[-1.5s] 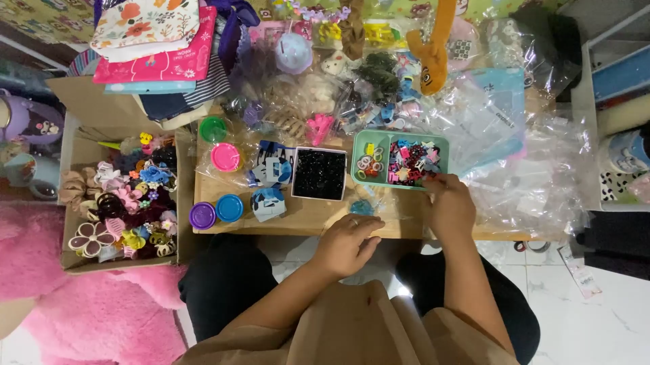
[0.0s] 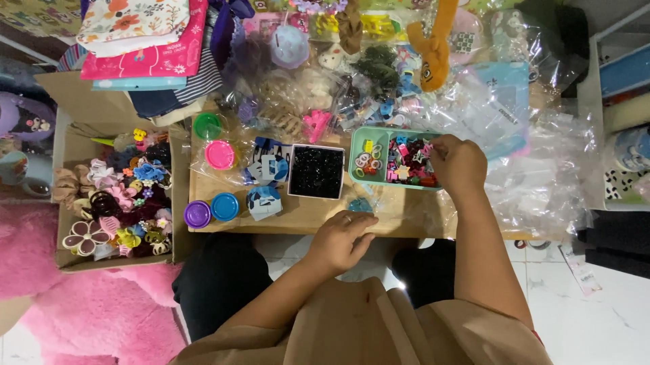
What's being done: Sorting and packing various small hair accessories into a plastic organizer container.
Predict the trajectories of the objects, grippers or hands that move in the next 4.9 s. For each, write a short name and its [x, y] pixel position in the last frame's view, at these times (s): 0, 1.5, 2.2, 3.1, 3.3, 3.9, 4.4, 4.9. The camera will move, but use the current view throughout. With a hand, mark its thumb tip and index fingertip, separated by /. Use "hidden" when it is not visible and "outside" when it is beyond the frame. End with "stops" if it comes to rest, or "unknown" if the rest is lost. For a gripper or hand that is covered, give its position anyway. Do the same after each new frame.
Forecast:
small clear plastic bag: hidden hidden hidden [471, 192] [406, 175] [373, 185] [369, 185] [359, 185]
left hand: [371, 234]/[378, 219] [350, 243]/[354, 225] [373, 248]/[376, 230] [382, 235]/[388, 213] [386, 206]/[385, 175] [370, 180]/[368, 175] [364, 180]/[367, 175] [352, 171]/[349, 171]
right hand: [434, 153]/[436, 147] [420, 160]/[426, 156] [433, 224]/[436, 198] [486, 189]/[484, 192] [448, 172]/[448, 176] [376, 163]/[376, 157] [380, 158]/[381, 152] [361, 170]/[360, 163]

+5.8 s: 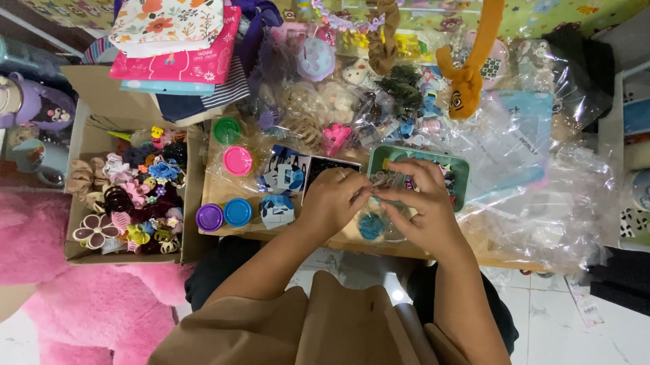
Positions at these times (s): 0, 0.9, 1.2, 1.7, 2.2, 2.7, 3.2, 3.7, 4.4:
small clear plastic bag: [378, 201] [384, 200] [385, 195] [382, 193] [394, 202] [383, 201] [376, 197] [365, 198] [365, 196]
left hand: [371, 190]/[365, 188] [383, 202]/[380, 179] [371, 188]/[372, 176] [363, 179]/[362, 165] [389, 221]/[398, 177] [376, 193]/[384, 188] [369, 198]/[373, 177] [352, 203]/[361, 186] [359, 210]/[370, 173]
right hand: [383, 200]/[376, 194] [399, 192]/[394, 192] [407, 186]/[395, 192] [405, 190]/[394, 194] [402, 185]/[392, 189] [388, 203]/[389, 189] [380, 204]/[381, 202] [362, 214]/[362, 211] [357, 207]/[354, 211]

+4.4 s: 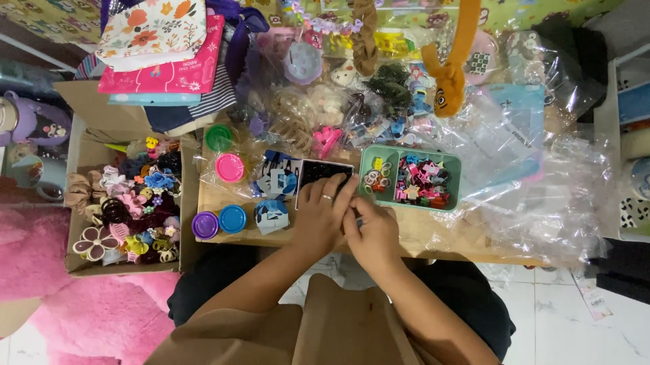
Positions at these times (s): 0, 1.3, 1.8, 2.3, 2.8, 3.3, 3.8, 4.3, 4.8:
small clear plastic bag: [355, 198] [344, 174] [345, 173] [356, 181] [375, 190] [373, 201] [374, 204] [373, 196] [374, 193]
small pink hair tie: hidden hidden hidden [399, 165] [389, 184] [374, 196] [371, 202] [379, 197] [373, 192]
left hand: [351, 211]/[359, 174] [343, 192]/[336, 163] [341, 192]/[335, 162] [352, 194]/[348, 162] [379, 206]/[371, 175] [384, 211]/[379, 177] [384, 212]/[381, 176] [388, 218]/[374, 162] [372, 191]/[369, 179]
right hand: [348, 209]/[345, 212] [381, 190]/[385, 179] [383, 179]/[384, 175] [398, 171]/[399, 167] [391, 190]/[391, 184] [380, 194]/[377, 194] [381, 202]/[378, 192] [388, 192]/[390, 191] [390, 192]/[390, 183]

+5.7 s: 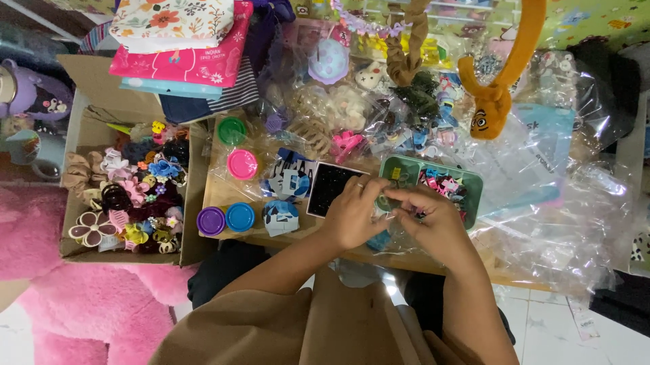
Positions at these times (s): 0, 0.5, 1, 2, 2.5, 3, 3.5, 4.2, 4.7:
small clear plastic bag: [385, 203] [375, 187] [380, 188] [379, 189] [384, 199] [392, 210] [391, 215] [395, 201] [395, 202]
small pink hair tie: [371, 198] [360, 194] [363, 199] [362, 198] hidden hidden hidden [387, 207] [385, 209]
small pale pink hair tie: hidden hidden hidden hidden [427, 194] [407, 207] [400, 213] [393, 196] [393, 198]
left hand: [385, 215]/[388, 182] [371, 198]/[366, 175] [373, 200]/[368, 177] [373, 202]/[368, 175] [382, 209]/[382, 186] [393, 215]/[393, 193] [401, 226]/[398, 194] [385, 194]/[393, 179] [394, 205]/[396, 179]
right hand: [395, 212]/[383, 195] [426, 188]/[426, 176] [409, 193]/[413, 185] [417, 189]/[417, 193] [430, 197]/[431, 195] [416, 209]/[418, 205] [408, 214]/[413, 213] [414, 202]/[420, 196] [406, 208]/[413, 202]

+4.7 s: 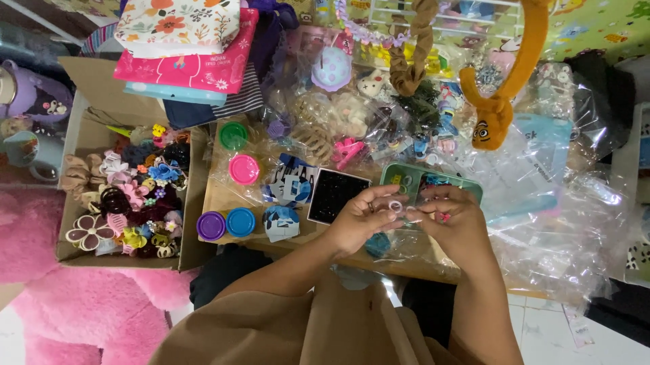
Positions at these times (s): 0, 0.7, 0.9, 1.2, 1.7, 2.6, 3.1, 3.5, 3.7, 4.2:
small clear plastic bag: [396, 209] [393, 215] [395, 212] [394, 212] [386, 200] [379, 203] [363, 192] stops
small pink hair tie: [387, 216] [385, 218] [388, 207] [384, 216] [369, 207] [371, 206] [352, 192] [355, 193] stops
small pale pink hair tie: [395, 206] [396, 220] [398, 217] [396, 216] [381, 206] hidden hidden hidden hidden hidden
left hand: [395, 213]/[397, 186] [388, 200]/[397, 190] [396, 214]/[398, 189] [389, 203]/[396, 191] [376, 188]/[378, 170] [379, 213]/[376, 181] [363, 197]/[355, 171] [365, 198]/[358, 170] [363, 197]/[356, 168] [363, 201]/[359, 174]
right hand: [407, 215]/[415, 210] [406, 220]/[404, 212] [420, 211]/[413, 205] [418, 211]/[410, 201] [412, 202]/[401, 192] [393, 209]/[384, 193] [420, 194]/[422, 185] [397, 207]/[401, 205] [401, 205]/[401, 204] [401, 194]/[401, 195]

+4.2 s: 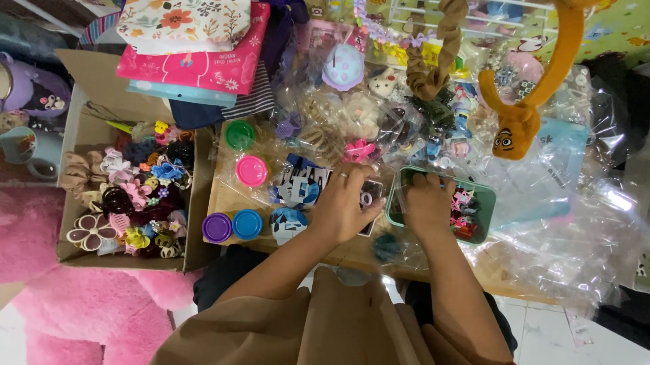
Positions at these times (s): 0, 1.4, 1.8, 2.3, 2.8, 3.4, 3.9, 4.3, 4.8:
small clear plastic bag: [374, 197] [390, 201] [397, 206] [393, 207] [397, 219] [394, 227] stops
small pink hair tie: [366, 200] [375, 204] [379, 211] [384, 221] [389, 232] [387, 237] stops
small pink-white hair tie: hidden hidden [416, 211] [406, 204] [419, 205] [416, 212] [409, 212] [401, 215] [402, 213]
left hand: [372, 205]/[369, 177] [387, 207]/[381, 177] [390, 208]/[386, 182] [392, 206]/[391, 184] [396, 204]/[401, 196] [395, 205]/[407, 206] [396, 209]/[399, 202] [396, 208]/[402, 203] [397, 198]/[404, 195]
right hand: [409, 195]/[408, 196] [451, 200]/[452, 194] [422, 216]/[423, 214] [409, 209]/[411, 206] [425, 207]/[421, 207] [423, 215]/[419, 213] [418, 216]/[416, 213] [410, 214]/[411, 213] [410, 218]/[415, 217]

